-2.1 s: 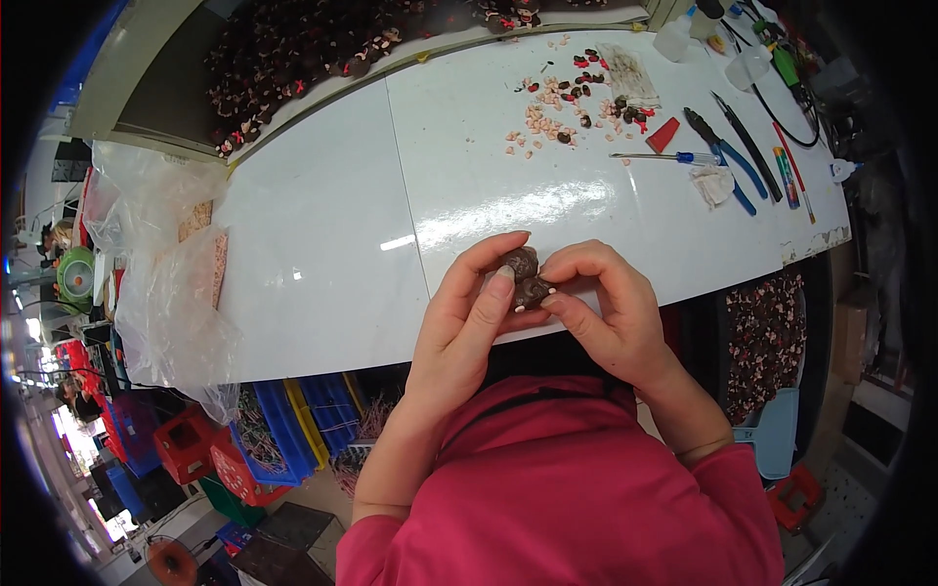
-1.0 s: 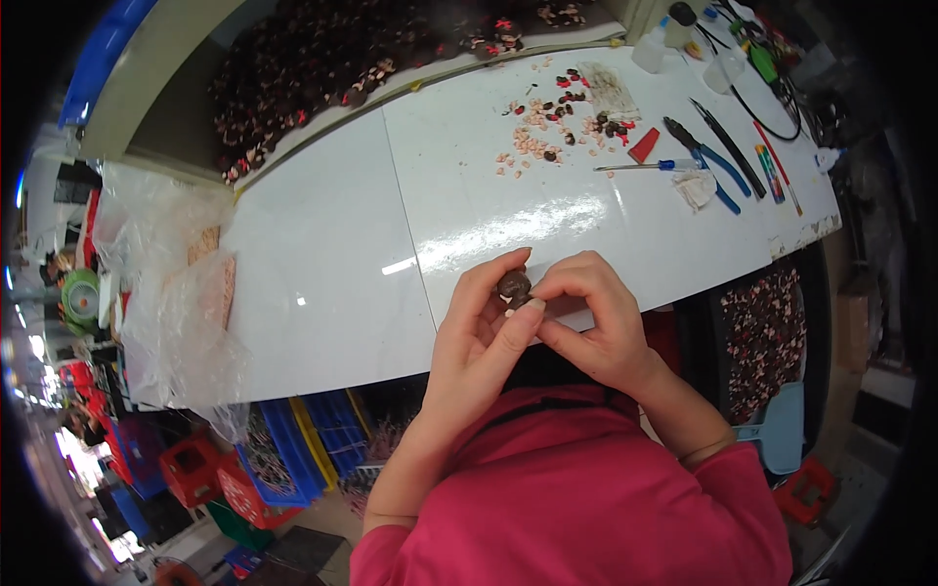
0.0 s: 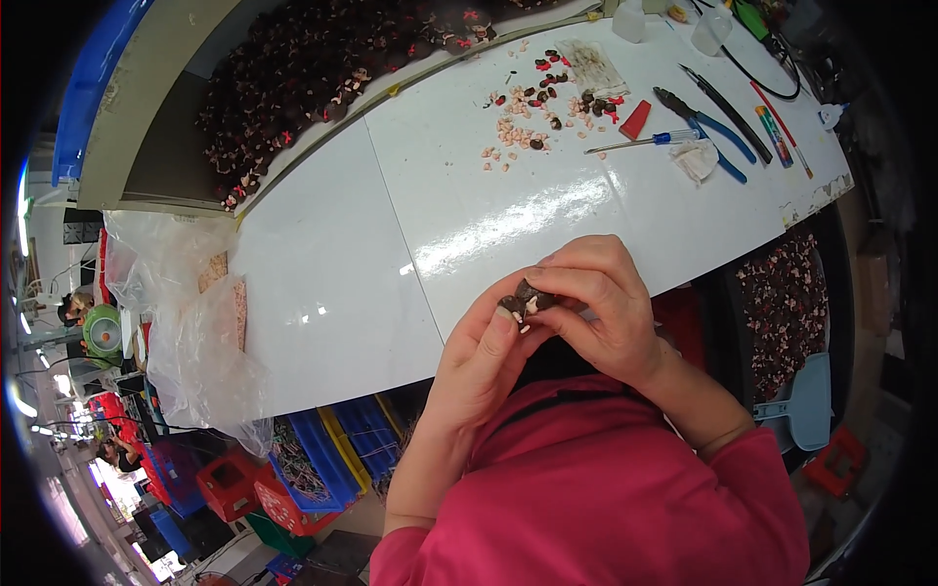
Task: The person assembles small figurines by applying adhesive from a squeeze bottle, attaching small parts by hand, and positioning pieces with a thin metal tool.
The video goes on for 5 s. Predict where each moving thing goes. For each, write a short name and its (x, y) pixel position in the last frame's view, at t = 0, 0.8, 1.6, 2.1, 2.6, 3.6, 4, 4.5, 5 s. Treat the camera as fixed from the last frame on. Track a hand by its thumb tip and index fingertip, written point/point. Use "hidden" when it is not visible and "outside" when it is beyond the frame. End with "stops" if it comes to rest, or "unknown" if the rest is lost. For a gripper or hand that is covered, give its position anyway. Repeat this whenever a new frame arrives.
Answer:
small dark brown figurine: (525, 302) (487, 318) (497, 315) (497, 323) (497, 323) (485, 316) (477, 313) (473, 311) (510, 314)
thin screwdriver with blue and clear handle: (648, 141) (648, 141) (676, 146) (606, 296) (600, 298) (581, 300) (577, 300) (575, 302) (705, 247)
left hand: (497, 310)/(534, 265) (497, 339)/(492, 274) (542, 334)/(514, 281) (546, 352)/(518, 294) (544, 351)/(518, 295) (529, 332)/(504, 280) (520, 328)/(499, 277) (514, 326)/(497, 278) (543, 336)/(518, 288)
right hand: (540, 307)/(538, 279) (697, 201)/(686, 164) (678, 165)/(660, 144) (618, 315)/(595, 296) (612, 318)/(588, 301) (573, 315)/(562, 302) (572, 319)/(568, 299) (572, 321)/(568, 312) (693, 268)/(680, 258)

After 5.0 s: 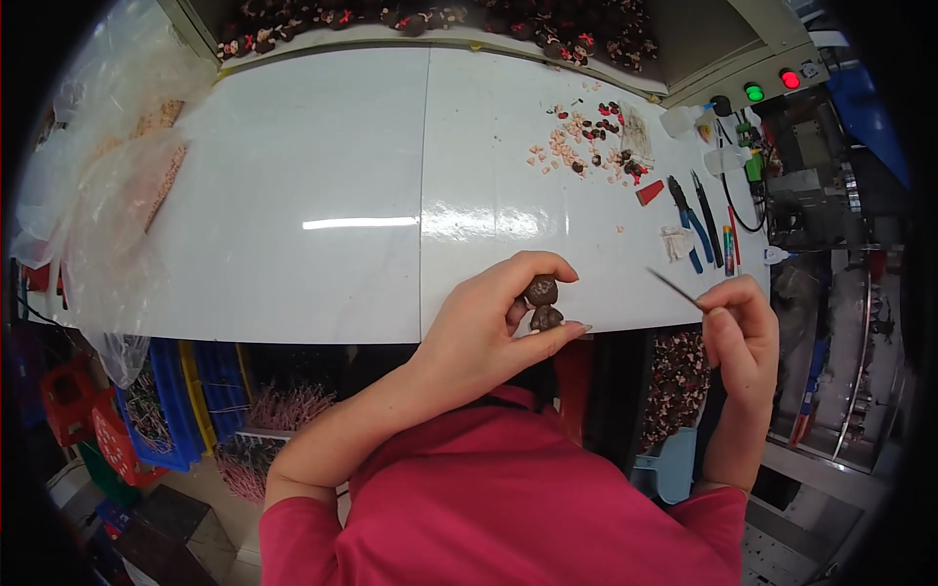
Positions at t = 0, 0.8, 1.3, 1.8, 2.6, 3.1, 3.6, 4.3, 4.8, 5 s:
small dark brown figurine: (542, 302) (571, 306) (572, 288) (569, 284) (579, 304) (556, 290) (539, 280) (544, 272) (599, 281) (592, 288)
thin screwdriver with blue and clear handle: (698, 305) (632, 319) (612, 303) (600, 299) (587, 314) (587, 320) (571, 323) (554, 303) (733, 215) (699, 190)
left hand: (572, 332)/(558, 281) (590, 331)/(563, 300) (591, 312)/(552, 286) (590, 306)/(556, 282) (603, 327)/(596, 291) (595, 309)/(586, 268) (582, 297)/(571, 256) (576, 282)/(570, 248) (595, 291)/(605, 259) (586, 300)/(592, 264)
right hand: (706, 314)/(699, 305) (657, 340)/(658, 324) (636, 343)/(629, 314) (630, 332)/(624, 302) (658, 372)/(659, 344) (625, 342)/(625, 314) (605, 336)/(602, 309) (619, 324)/(610, 303) (759, 233)/(756, 222) (728, 206)/(730, 199)

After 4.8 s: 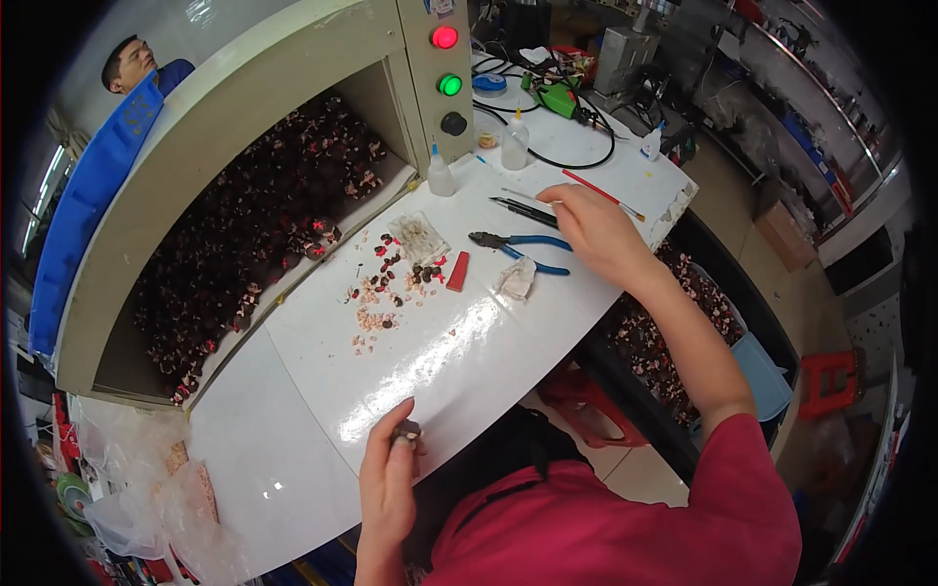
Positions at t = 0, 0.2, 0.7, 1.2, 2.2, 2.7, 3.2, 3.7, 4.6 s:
small dark brown figurine: (406, 434) (410, 439) (407, 451) (403, 456) (425, 449) (424, 450) (429, 453) (421, 450) (409, 448)
thin screwdriver with blue and clear handle: (547, 204) (507, 217) (475, 221) stops
glue squeeze bottle with blue nozzle: (440, 174) (440, 174) (445, 178) (522, 342) (509, 403) (507, 402) (512, 400) (523, 384) (497, 404)
left hand: (404, 445)/(404, 414) (405, 453)/(401, 421) (430, 457)/(397, 423) (423, 471)/(394, 431) (445, 471)/(411, 430) (443, 470)/(414, 435) (446, 472)/(428, 449) (438, 464)/(413, 435) (418, 466)/(405, 420)
right hand: (556, 210)/(548, 202) (519, 218)/(517, 208) (421, 199)/(441, 182) (488, 373)/(470, 342) (491, 448)/(483, 401) (487, 446)/(481, 402) (490, 449)/(486, 401) (502, 420)/(507, 379) (486, 433)/(486, 400)

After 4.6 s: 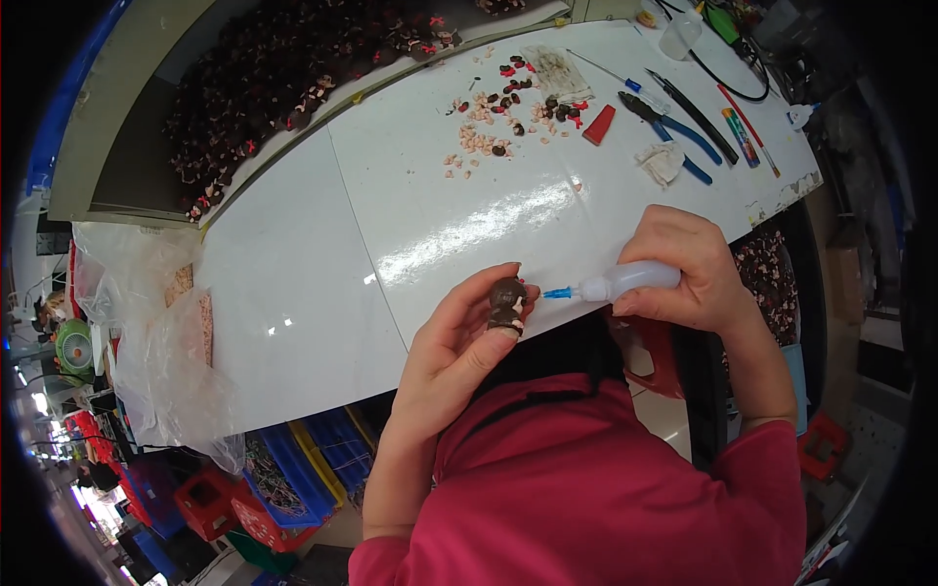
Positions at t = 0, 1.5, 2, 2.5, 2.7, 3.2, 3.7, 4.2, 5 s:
small dark brown figurine: (507, 303) (512, 298) (519, 302) (527, 301) (528, 298) (540, 295) (569, 287) (565, 292) (563, 281)
glue squeeze bottle with blue nozzle: (627, 281) hidden hidden hidden hidden hidden hidden (611, 37) (611, 37)
left hand: (515, 332)/(509, 264) (509, 308)/(501, 263) (526, 305)/(500, 253) (534, 300)/(509, 262) (543, 300)/(511, 258) (557, 296)/(517, 251) (578, 310)/(552, 250) (575, 317)/(543, 277) (567, 299)/(534, 274)
right hand: (615, 314)/(630, 271) (524, 323)/(521, 260) (536, 307)/(538, 273) (540, 312)/(542, 268) (540, 312)/(539, 263) (550, 310)/(548, 266) (566, 293)/(571, 259) (554, 301)/(546, 263) (537, 291)/(553, 253)

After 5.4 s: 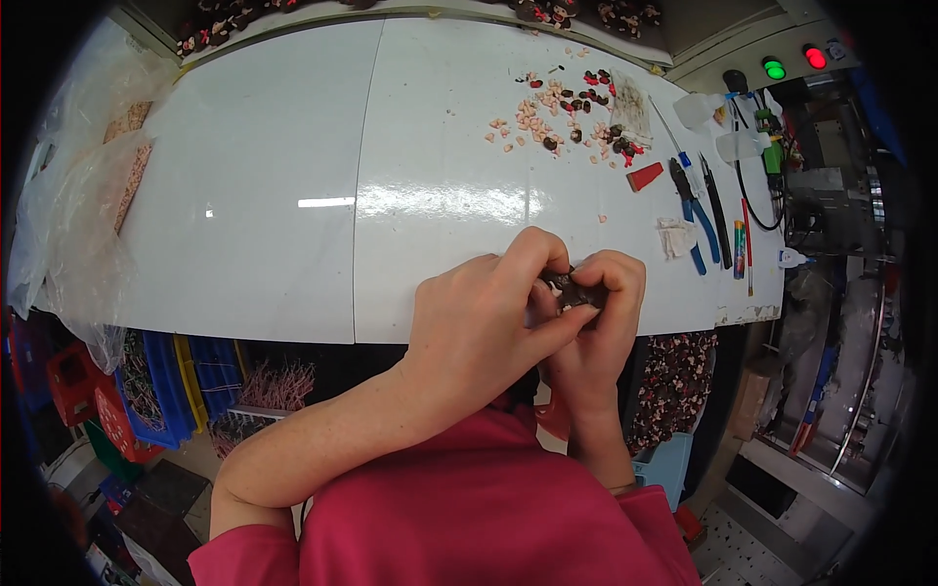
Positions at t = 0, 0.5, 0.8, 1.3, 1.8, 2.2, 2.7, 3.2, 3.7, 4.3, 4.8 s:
left hand: (568, 315)/(547, 271) (566, 317)/(549, 276) (567, 315)/(550, 274) (564, 312)/(550, 274) (564, 324)/(552, 275) (562, 320)/(550, 275) (565, 320)/(550, 273) (563, 321)/(549, 274) (563, 322)/(549, 276) (569, 328)/(576, 266) (574, 300)/(565, 266)

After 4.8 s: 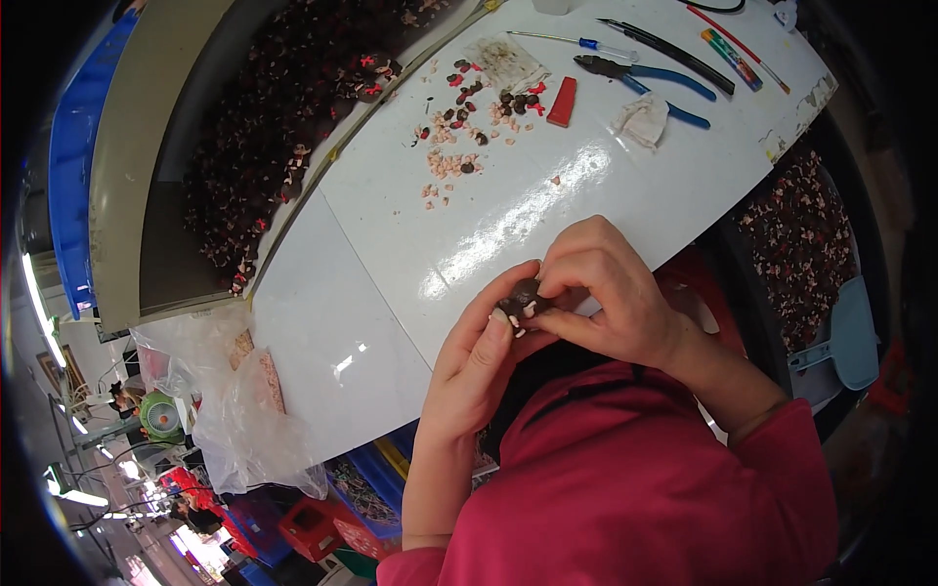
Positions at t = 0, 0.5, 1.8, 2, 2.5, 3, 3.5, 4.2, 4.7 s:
left hand: (501, 312)/(527, 265) (514, 304)/(534, 263) (515, 301)/(543, 288) stops

